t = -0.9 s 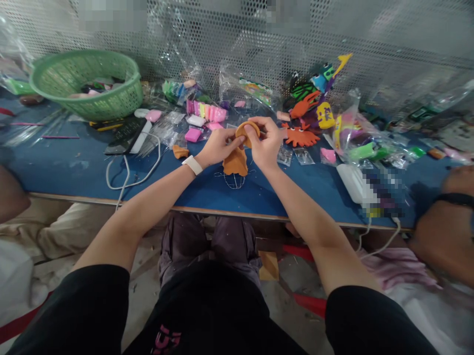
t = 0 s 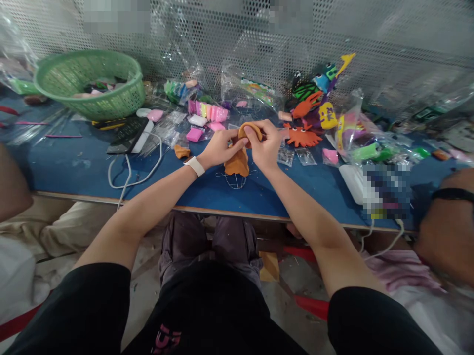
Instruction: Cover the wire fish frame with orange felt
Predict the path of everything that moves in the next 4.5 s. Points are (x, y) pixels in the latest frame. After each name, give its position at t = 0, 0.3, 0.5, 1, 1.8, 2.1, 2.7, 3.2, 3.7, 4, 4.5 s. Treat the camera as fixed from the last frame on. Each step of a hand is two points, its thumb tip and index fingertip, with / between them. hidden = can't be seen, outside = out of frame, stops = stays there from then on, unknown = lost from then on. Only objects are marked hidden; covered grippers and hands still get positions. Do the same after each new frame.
small orange felt piece: (250, 130) (250, 129) (249, 130) (243, 126) (240, 177) (239, 179) (240, 177) (240, 180) stops
left hand: (246, 140)/(238, 148) (243, 137)/(235, 146) (245, 141)/(236, 145) (232, 131)/(239, 128) (238, 179)/(235, 172) (234, 182)/(228, 174) (231, 177)/(222, 172) (229, 178)/(223, 176) (230, 176)/(222, 178) (236, 182)/(240, 171) (242, 194)/(256, 171)
right hand: (247, 126)/(242, 127) (250, 123)/(245, 121) (250, 122)/(244, 121) (249, 124)/(245, 122) (246, 178)/(248, 172) (243, 178)/(250, 174) (243, 175)/(252, 175) (240, 178)/(247, 173) (240, 177)/(246, 174) (240, 178)/(249, 174) (243, 189)/(251, 186)

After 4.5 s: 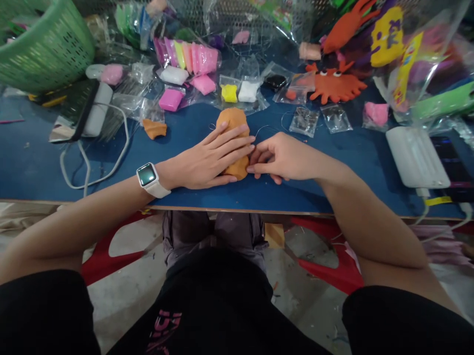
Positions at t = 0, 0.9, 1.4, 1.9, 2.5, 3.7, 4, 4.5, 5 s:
small orange felt piece: (238, 168) (233, 166) (235, 162) (243, 155) (246, 155) (250, 157) (251, 157) (253, 155) (246, 162)
large orange felt piece: (232, 125) (232, 131) (231, 128) (229, 128) (236, 136) (221, 141) (221, 139) (223, 138) (217, 151)
wire fish frame: hidden hidden hidden hidden hidden (226, 164) (227, 167) (225, 166) (217, 176)
left hand: (238, 184)/(258, 150) (222, 157)/(213, 154) (221, 156)/(216, 155) (224, 144)/(233, 135) (227, 145)/(241, 143) (220, 160)/(228, 126) (223, 158)/(228, 126) (220, 149)/(229, 124) (216, 146)/(226, 130)
right hand: (238, 179)/(251, 172) (235, 160)/(240, 154) (237, 177)/(222, 160) (238, 172)/(232, 138) (241, 170)/(238, 140) (240, 175)/(231, 142) (239, 176)/(229, 138) (241, 179)/(231, 134) (240, 180)/(222, 139)

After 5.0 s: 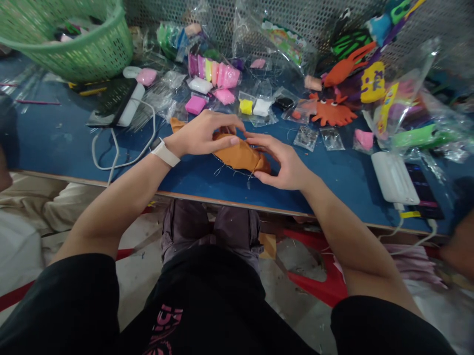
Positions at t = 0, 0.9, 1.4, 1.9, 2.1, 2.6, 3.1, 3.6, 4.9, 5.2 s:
small orange felt piece: (260, 163) (259, 161) (261, 165) (261, 166) (261, 162) (269, 155) (281, 158) (312, 130) (267, 102) (264, 103)
large orange felt piece: (235, 152) (232, 152) (241, 146) (243, 155) (251, 146) (258, 137) (258, 151) (275, 128) (235, 134) (235, 135)
wire fish frame: (237, 171) (236, 172) (239, 167) (242, 170) (258, 163) stops
left hand: (240, 146)/(244, 135) (222, 163)/(238, 138) (240, 151)/(251, 131) (236, 151)/(253, 151) (241, 142)/(264, 140) (252, 133)/(276, 131) (248, 142)/(266, 148) (264, 119)/(287, 113) unknown
right hand: (251, 179)/(243, 141) (253, 174)/(245, 149) (260, 161)/(255, 137) (257, 163)/(251, 142) (257, 169)/(253, 141) (261, 167)/(260, 130) (268, 169)/(266, 142) (287, 149)/(295, 114) (243, 101)/(254, 107) (239, 105)/(250, 107)

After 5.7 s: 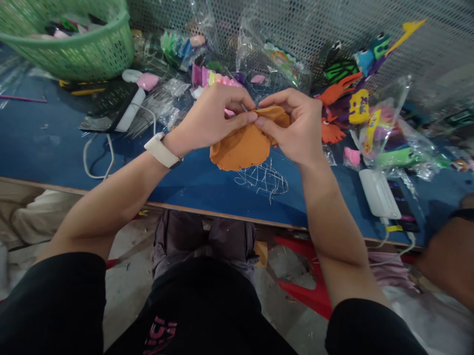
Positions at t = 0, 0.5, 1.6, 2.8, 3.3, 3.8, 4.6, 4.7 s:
small orange felt piece: (274, 117) (257, 45) (233, 58) (241, 62) (253, 53) (256, 55) (238, 52) (237, 50)
large orange felt piece: (240, 147) (236, 104) (228, 105) (239, 106) (246, 99) (249, 98) (236, 114) (235, 113)
left hand: (262, 120)/(253, 119) (245, 61)/(229, 73) (232, 62)/(228, 74) (236, 96)/(218, 97) (235, 118)/(237, 112) (229, 114)/(227, 120) (224, 62)/(207, 94) (226, 62)/(208, 91)
right hand: (249, 119)/(259, 109) (226, 78)/(255, 37) (230, 69)/(230, 64) (261, 67)/(237, 55) (276, 57)/(250, 45) (275, 60)/(254, 48) (236, 74)/(258, 85) (236, 70)/(259, 88)

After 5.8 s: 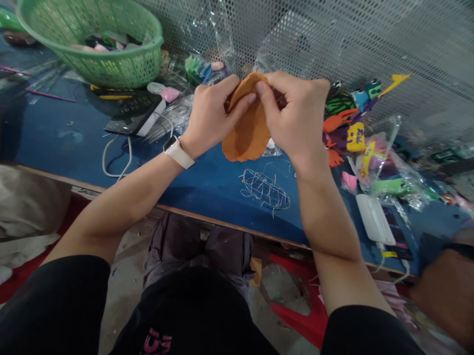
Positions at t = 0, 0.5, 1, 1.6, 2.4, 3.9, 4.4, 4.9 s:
small orange felt piece: (252, 84) (256, 83) (254, 95) (248, 98) (260, 96) (335, 108) (313, 197) (325, 218)
large orange felt piece: (246, 133) (250, 130) (244, 128) (243, 131) (254, 125) (274, 119) (278, 169) (284, 194)
left hand: (268, 92)/(229, 109) (267, 112)/(245, 108) (257, 107)/(253, 98) (253, 106)/(258, 100) (259, 127)/(259, 110) (271, 132)/(271, 115) (286, 173)/(294, 151) (273, 197)/(280, 156)
right hand: (256, 82)/(254, 104) (264, 81)/(246, 86) (257, 104)/(253, 99) (246, 105)/(245, 104) (272, 103)/(258, 93) (324, 106)/(322, 94) (333, 186)/(310, 181) (302, 220)/(304, 187)

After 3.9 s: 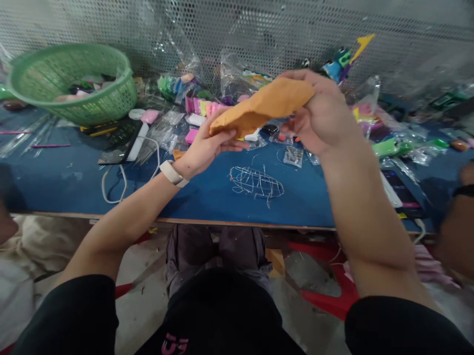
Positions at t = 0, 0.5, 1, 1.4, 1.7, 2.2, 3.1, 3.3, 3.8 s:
small orange felt piece: (290, 95) (297, 180) (308, 197) (280, 232) (274, 178) (244, 103) (246, 118) (248, 116) (245, 121)
large orange felt piece: (241, 117) (257, 161) (265, 184) (253, 262) (247, 218) (234, 136) (240, 145) (243, 144) (240, 148)
left hand: (241, 130)/(241, 114) (263, 164)/(266, 142) (250, 190)/(253, 150) (260, 250)/(252, 241) (260, 201)/(249, 194) (239, 97)/(225, 120) (240, 115)/(227, 133) (238, 112)/(231, 127) (237, 113)/(226, 136)
right hand: (277, 97)/(275, 85) (314, 165)/(293, 165) (287, 204)/(287, 172) (269, 260)/(249, 200) (262, 202)/(247, 136) (252, 109)/(253, 90) (245, 126)/(262, 87) (246, 124)/(265, 85) (246, 116)/(256, 91)

